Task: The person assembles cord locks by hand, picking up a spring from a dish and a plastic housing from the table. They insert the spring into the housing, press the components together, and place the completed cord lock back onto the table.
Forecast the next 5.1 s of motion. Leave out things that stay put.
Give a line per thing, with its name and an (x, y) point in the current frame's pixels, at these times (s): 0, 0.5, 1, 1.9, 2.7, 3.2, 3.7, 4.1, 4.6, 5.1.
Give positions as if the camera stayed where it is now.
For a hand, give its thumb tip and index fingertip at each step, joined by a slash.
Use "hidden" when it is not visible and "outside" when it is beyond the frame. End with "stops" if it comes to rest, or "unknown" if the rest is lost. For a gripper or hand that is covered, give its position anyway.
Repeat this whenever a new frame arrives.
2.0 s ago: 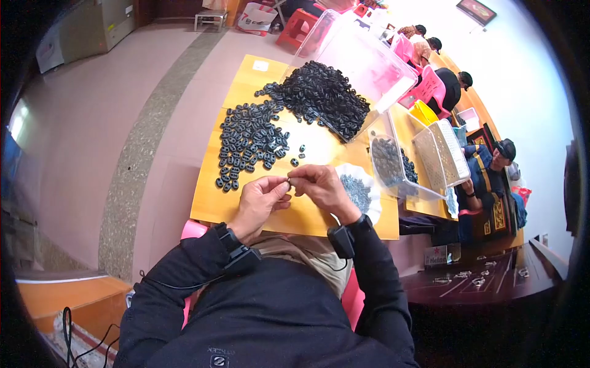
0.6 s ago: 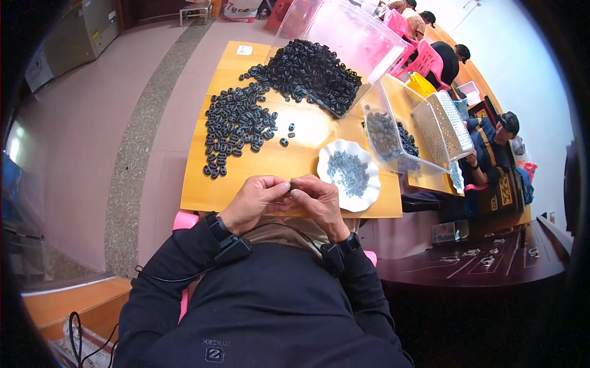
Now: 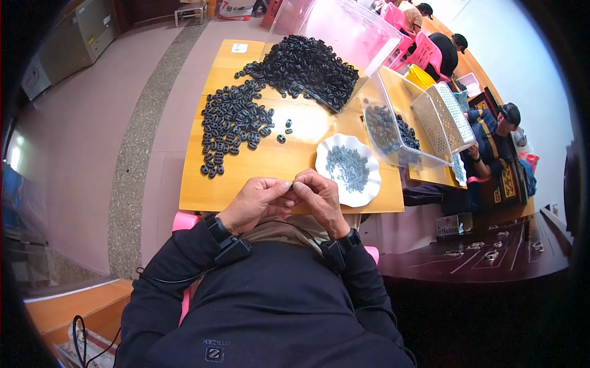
left hand: (283, 183)/(294, 194) (283, 183)/(292, 192) (283, 180)/(290, 190) (286, 186)/(291, 188) (284, 186)/(289, 190) (289, 180)/(292, 187) (285, 180)/(289, 184) (284, 177)/(289, 181) (290, 177)/(293, 182) (290, 179)/(293, 184)
right hand: (296, 185)/(295, 186) (297, 184)/(294, 186) (294, 188)/(290, 181) (297, 187)/(290, 183) (294, 191)/(287, 183) (297, 191)/(289, 178) (296, 191)/(294, 178) (295, 192)/(295, 179) (347, 185)/(348, 178) (344, 179)/(345, 180)

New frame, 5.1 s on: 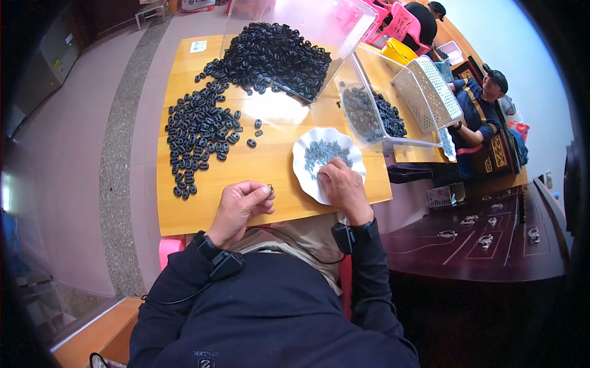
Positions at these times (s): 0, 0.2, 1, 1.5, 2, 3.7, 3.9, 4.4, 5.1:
small black plastic cord lock plunger: (270, 189) (270, 189) (272, 191) (280, 200) (281, 199) hidden hidden hidden hidden
tiny metal spring: hidden hidden (329, 168) (292, 190) (284, 194) stops
left hand: (265, 188)/(270, 192) (265, 188)/(270, 191) (267, 190)/(271, 192) (275, 197)/(281, 193) (277, 195)/(282, 200) stops
right hand: (325, 175)/(326, 176) (324, 175)/(328, 174) (333, 169)/(335, 170) (298, 186)/(301, 189) (287, 192)/(292, 193) (287, 195)/(291, 196) (289, 194)/(293, 196) (289, 198)/(291, 200) (287, 199)/(285, 197)

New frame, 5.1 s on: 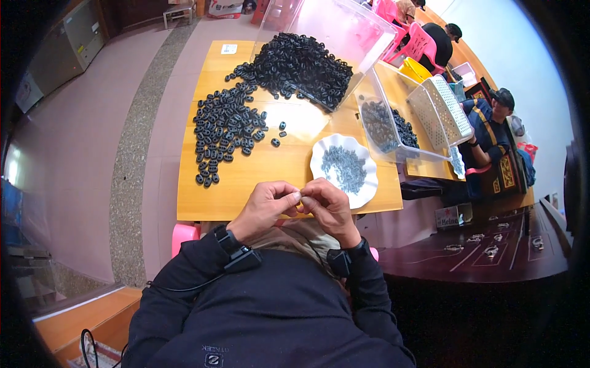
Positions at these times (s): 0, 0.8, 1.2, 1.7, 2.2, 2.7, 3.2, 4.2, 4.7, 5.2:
right hand: (306, 196)/(304, 194) (306, 199)/(307, 201) (305, 199)/(302, 189) (305, 199)/(303, 189) (338, 180)/(342, 180) (310, 199)/(310, 192) (309, 197)/(307, 195) stops

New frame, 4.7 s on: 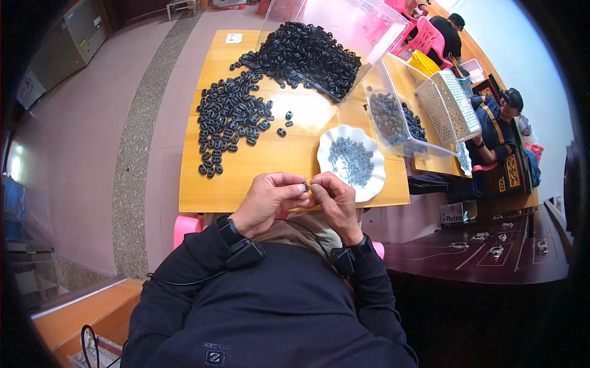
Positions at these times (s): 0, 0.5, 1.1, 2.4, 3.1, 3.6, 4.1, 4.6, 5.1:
small black plastic cord lock plunger: (306, 188) (307, 188) (308, 188) (266, 163) (268, 164) (273, 168) (276, 170) stops
black oval cord lock housing: (281, 132) (281, 132) (281, 132) (279, 147) (285, 161) (285, 165) (286, 169) stops
left hand: (300, 185)/(304, 182) (301, 187)/(305, 183) (302, 188)/(305, 184) (262, 165)/(262, 160) (263, 166)/(264, 161) (266, 168)/(267, 162) (271, 170)/(273, 166) stops
right hand: (313, 186)/(311, 187) (313, 188)/(311, 188) (311, 188)/(309, 189) (283, 147)/(287, 144) (287, 165)/(285, 158) (288, 168)/(283, 161) (290, 174)/(285, 162) stops

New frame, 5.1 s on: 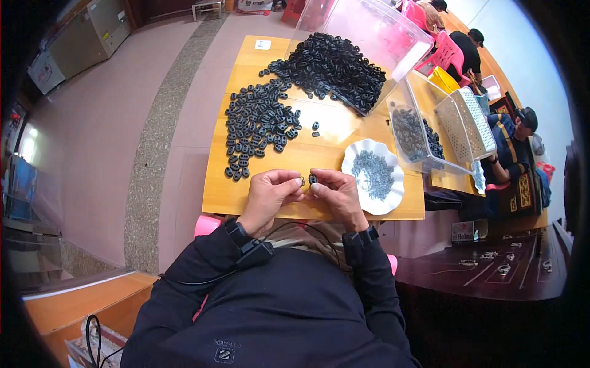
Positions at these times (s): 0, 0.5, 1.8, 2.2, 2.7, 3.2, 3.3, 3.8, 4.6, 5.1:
small black plastic cord lock plunger: (302, 181) (303, 182) (312, 190) (312, 185) hidden hidden hidden hidden hidden hidden
black oval cord lock housing: (313, 179) (312, 180) (315, 189) (315, 184) (447, 142) hidden hidden hidden hidden hidden
small black plastic cord lock plunger: (315, 134) (315, 134) (315, 134) (315, 134) (315, 134) (315, 135) (316, 135) (306, 160) (309, 186) (310, 187)
left hand: (297, 180)/(299, 177) (298, 180)/(300, 178) (308, 187)/(310, 187) (306, 183)/(310, 186) (309, 185)/(311, 188) (309, 188)/(312, 189) (310, 187)/(312, 188) (302, 176)/(305, 175) (304, 181)/(305, 183) (304, 182)/(305, 183)
right hand: (314, 186)/(310, 171) (314, 187)/(311, 172) (316, 194)/(312, 180) (315, 191)/(310, 176) (442, 142)/(447, 133) (325, 140)/(323, 136) (321, 138)/(319, 135) (313, 162)/(315, 159) (368, 173)/(369, 170) (369, 175)/(369, 172)

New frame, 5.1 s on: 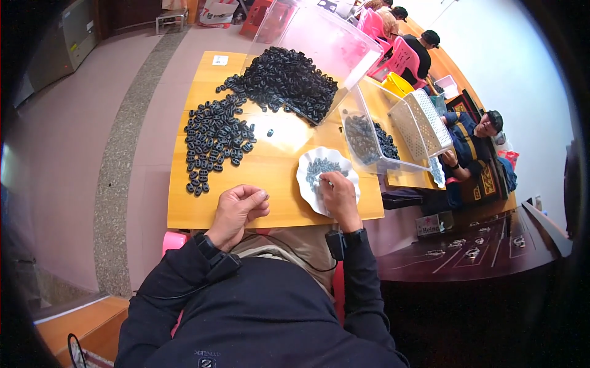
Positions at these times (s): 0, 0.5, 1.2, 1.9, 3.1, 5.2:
small black plastic cord lock plunger: (267, 196) (272, 201) (278, 209) (278, 214) (278, 213) (276, 205)
tiny metal spring: (320, 177) (322, 183) (282, 204) stops
left hand: (262, 192)/(263, 193) (267, 199)/(269, 196) (275, 204)/(279, 208) (275, 204)/(280, 210) (274, 204)/(279, 211) (271, 206)/(274, 202)
right hand: (325, 180)/(325, 178) (323, 186)/(325, 182) (284, 206)/(285, 201) (285, 208)/(286, 207) stops

